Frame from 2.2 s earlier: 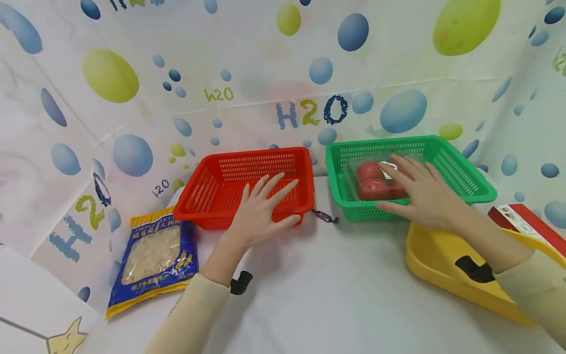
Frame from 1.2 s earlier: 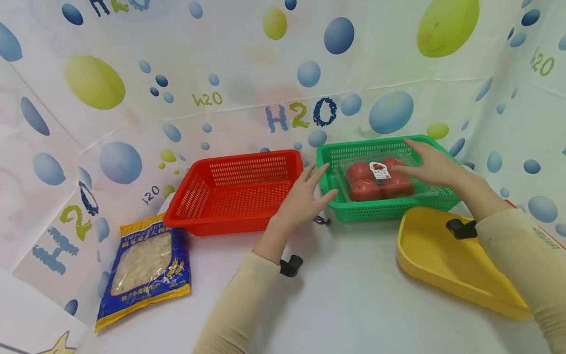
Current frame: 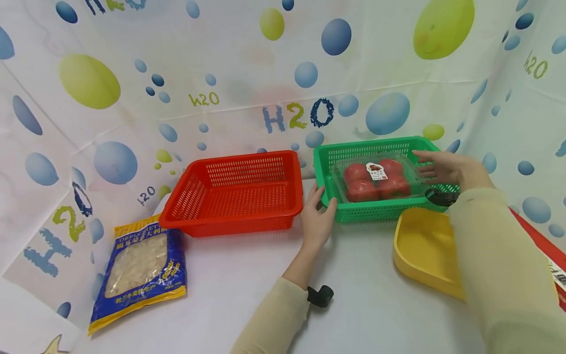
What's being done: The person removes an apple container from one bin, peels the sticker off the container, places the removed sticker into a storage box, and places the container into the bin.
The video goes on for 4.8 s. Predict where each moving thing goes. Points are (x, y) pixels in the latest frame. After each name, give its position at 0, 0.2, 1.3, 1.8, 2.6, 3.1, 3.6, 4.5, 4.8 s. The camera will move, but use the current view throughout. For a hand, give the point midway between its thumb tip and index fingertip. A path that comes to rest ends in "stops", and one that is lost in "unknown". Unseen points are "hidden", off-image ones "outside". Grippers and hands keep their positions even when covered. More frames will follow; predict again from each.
clear plastic container of red fruit: (376, 179) (376, 179) (377, 171) (377, 145) (335, 150) (309, 184) (306, 222) (313, 261) (311, 258)
white sticker with fruit picture: (376, 171) (376, 171) (371, 161) (372, 130) (330, 137) (309, 172) (305, 210) (312, 250) (310, 248)
left hand: (321, 190) (321, 191) (321, 190) (319, 179) (269, 162) (245, 181) (239, 210) (258, 250) (259, 249)
right hand: (410, 155) (409, 162) (406, 157) (403, 133) (368, 137) (350, 171) (355, 204) (355, 239) (350, 237)

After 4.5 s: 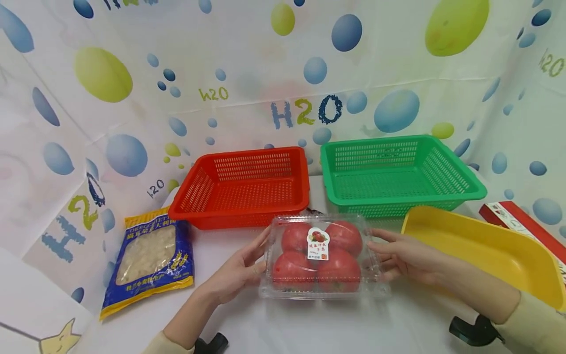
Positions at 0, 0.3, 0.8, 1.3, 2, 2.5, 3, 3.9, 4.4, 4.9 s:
white sticker with fruit picture: (317, 245) (316, 243) (316, 242) (316, 242) (316, 242) (315, 243) (316, 243) (324, 233) (392, 218) (426, 240)
left hand: (264, 244) (265, 243) (262, 242) (266, 236) (278, 244) (279, 246) unknown
right hand: (361, 236) (356, 234) (360, 230) (345, 208) (306, 227) (305, 233) (306, 229) (316, 218) (386, 208) (419, 230)

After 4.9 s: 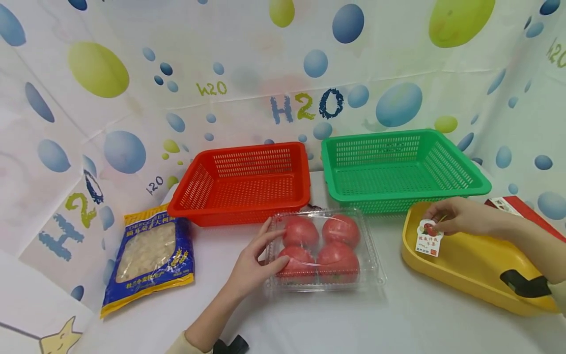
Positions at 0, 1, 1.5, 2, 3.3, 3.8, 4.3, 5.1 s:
clear plastic container of red fruit: (318, 250) (320, 250) (320, 250) (318, 250) (314, 232) (289, 182) (271, 170) (235, 166)
white sticker with fruit picture: (429, 238) (419, 248) stops
left hand: (280, 245) (279, 244) (270, 235) (264, 237) (249, 229) (220, 185) (199, 208) (178, 213)
right hand: (422, 226) (414, 208) (368, 218) (358, 223) (356, 212) (329, 169) (306, 157) (262, 154)

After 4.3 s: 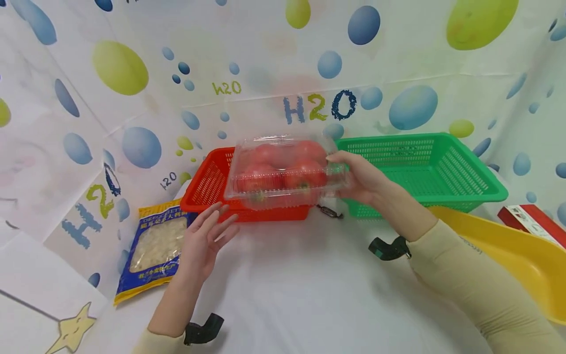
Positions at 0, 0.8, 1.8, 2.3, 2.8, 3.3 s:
clear plastic container of red fruit: (283, 169) (247, 164) (245, 179) stops
left hand: (211, 204) (190, 208) (187, 204) stops
right hand: (317, 157) (273, 154) (267, 173) (269, 170) (273, 164) (271, 151)

